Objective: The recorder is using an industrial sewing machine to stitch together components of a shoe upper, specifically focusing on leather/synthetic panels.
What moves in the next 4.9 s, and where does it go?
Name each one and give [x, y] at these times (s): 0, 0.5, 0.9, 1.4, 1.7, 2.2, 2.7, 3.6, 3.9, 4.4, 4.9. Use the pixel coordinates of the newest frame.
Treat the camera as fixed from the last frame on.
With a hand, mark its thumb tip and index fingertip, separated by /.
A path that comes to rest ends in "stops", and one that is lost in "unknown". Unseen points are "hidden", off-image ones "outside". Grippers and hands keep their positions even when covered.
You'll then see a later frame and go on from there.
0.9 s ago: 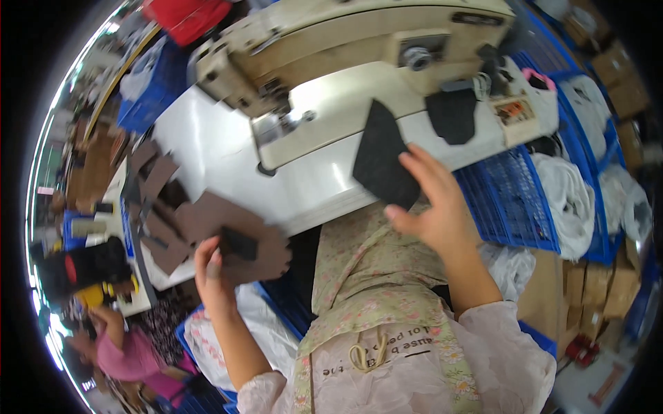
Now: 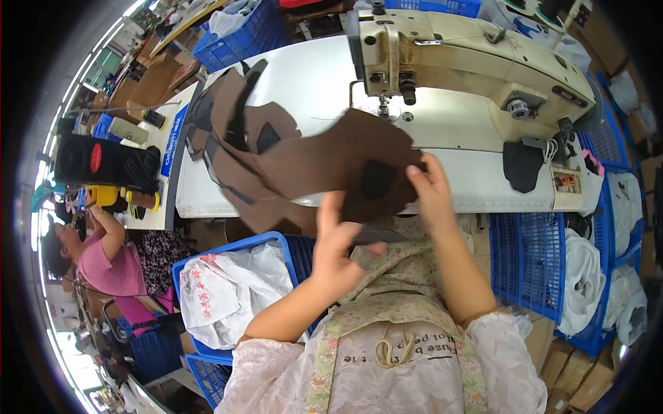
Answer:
black leaf-shaped leather patch: [373, 235] [252, 199] [257, 152] [208, 138] [370, 169] [363, 164] [306, 139] [333, 151] [359, 155] [373, 133] [368, 140]
large brown shoe upper with black inserts: [321, 169] [375, 199] [365, 206] [359, 204] [388, 187] [378, 197] [362, 198] [359, 192] [366, 188] stops
left hand: [381, 245]/[368, 229] [273, 212]/[260, 189] [248, 151]/[249, 147] [199, 129]/[216, 116] [364, 170]/[348, 164] [360, 162]/[351, 156] [304, 123]/[301, 127] [339, 134]/[328, 138] [351, 148]/[354, 136] [363, 149]/[369, 130] [353, 157]/[369, 139]
right hand: [409, 168]/[407, 157] [474, 187]/[474, 176] [484, 195]/[484, 184] [470, 181]/[472, 170] [466, 169]/[468, 162] [395, 181]/[413, 157] [387, 182]/[406, 148] [379, 169]/[402, 138] stops

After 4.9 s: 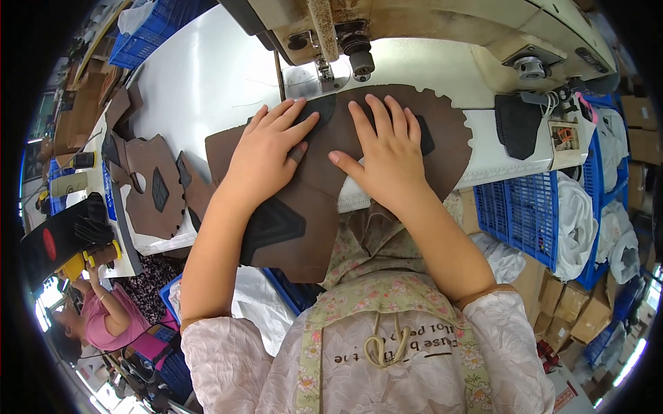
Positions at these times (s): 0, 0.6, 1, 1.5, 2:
black leaf-shaped leather patch: [313, 116] [312, 116] [312, 112] [307, 100] hidden
large brown shoe upper with black inserts: [322, 179] [321, 178] [320, 176] [317, 161] [316, 155]
left hand: [298, 144]/[314, 115] [295, 144]/[315, 115] [297, 142]/[315, 114] [292, 130]/[306, 102] unknown
right hand: [337, 155]/[359, 106] [336, 154]/[357, 105] [337, 154]/[357, 104] [331, 140]/[350, 90] [330, 135]/[347, 86]

